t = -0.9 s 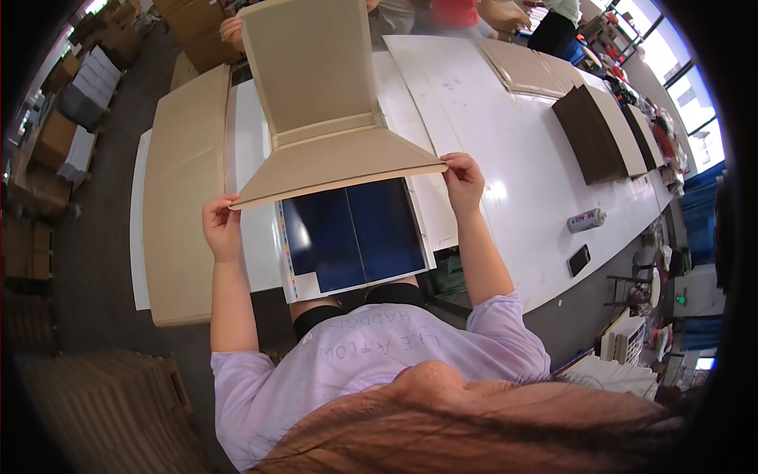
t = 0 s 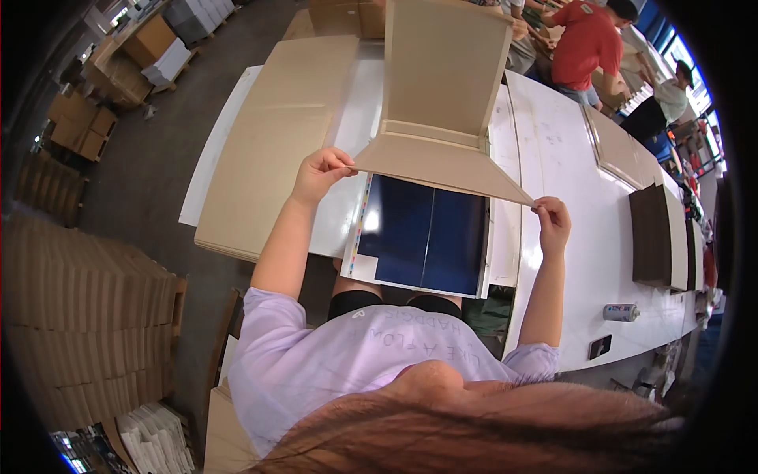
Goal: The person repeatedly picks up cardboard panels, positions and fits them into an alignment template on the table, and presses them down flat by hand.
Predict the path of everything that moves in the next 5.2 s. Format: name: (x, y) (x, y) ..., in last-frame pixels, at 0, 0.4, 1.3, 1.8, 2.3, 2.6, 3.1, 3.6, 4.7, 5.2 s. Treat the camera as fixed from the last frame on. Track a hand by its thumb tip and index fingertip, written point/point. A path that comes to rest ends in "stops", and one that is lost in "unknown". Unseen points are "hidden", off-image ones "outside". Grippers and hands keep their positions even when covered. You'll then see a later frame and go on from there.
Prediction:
creased tan cardboard panel: (432, 133) (439, 121) (432, 111) (440, 113) (467, 112) (474, 118) (482, 158) (459, 166) (453, 186) (458, 187)
left hand: (347, 167)/(340, 166) (352, 112)/(344, 116) (365, 92)/(359, 86) (388, 101)/(380, 96) (421, 108)/(425, 90) (463, 114)/(460, 109) (439, 196)/(438, 185) (366, 235)/(373, 212) (415, 246)/(429, 235) (415, 245)/(430, 234)
right hand: (540, 205)/(542, 207) (482, 166)/(478, 154) (433, 102)/(440, 98) (439, 104)/(443, 99) (495, 117)/(498, 110) (525, 131)/(524, 123) (521, 213)/(534, 186) (488, 255)/(484, 236) outside outside

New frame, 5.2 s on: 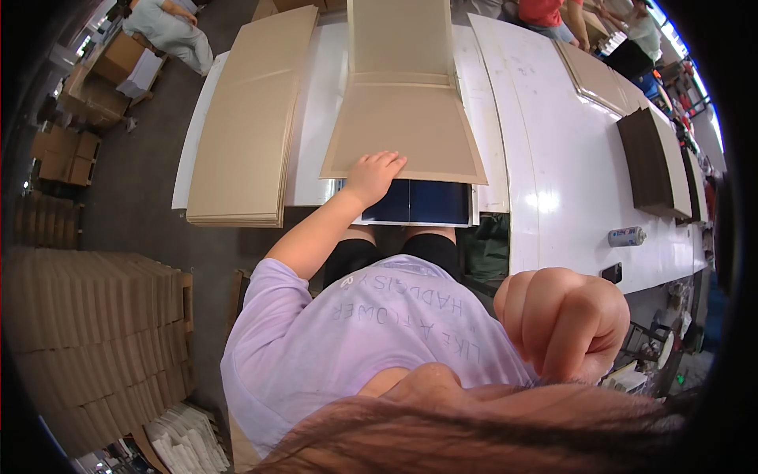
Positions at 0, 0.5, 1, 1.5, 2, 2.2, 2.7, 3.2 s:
creased tan cardboard panel: (400, 83) (404, 83) (397, 82) (386, 39) (222, 101) (224, 100) (229, 84) (181, 114)
left hand: (390, 171)/(403, 158) (391, 166)/(402, 154) (389, 151)/(402, 141) (343, 128)/(348, 119) (213, 198)/(219, 193) (219, 200)/(225, 197) (228, 201)/(212, 201) (270, 188)/(251, 179)
right hand: (548, 405)/(547, 388) (557, 401)/(548, 390) (550, 406)/(537, 397) (546, 412)/(530, 398) (507, 384)/(483, 369) (511, 383)/(483, 366) (544, 363)/(517, 349) (512, 402)/(486, 379)

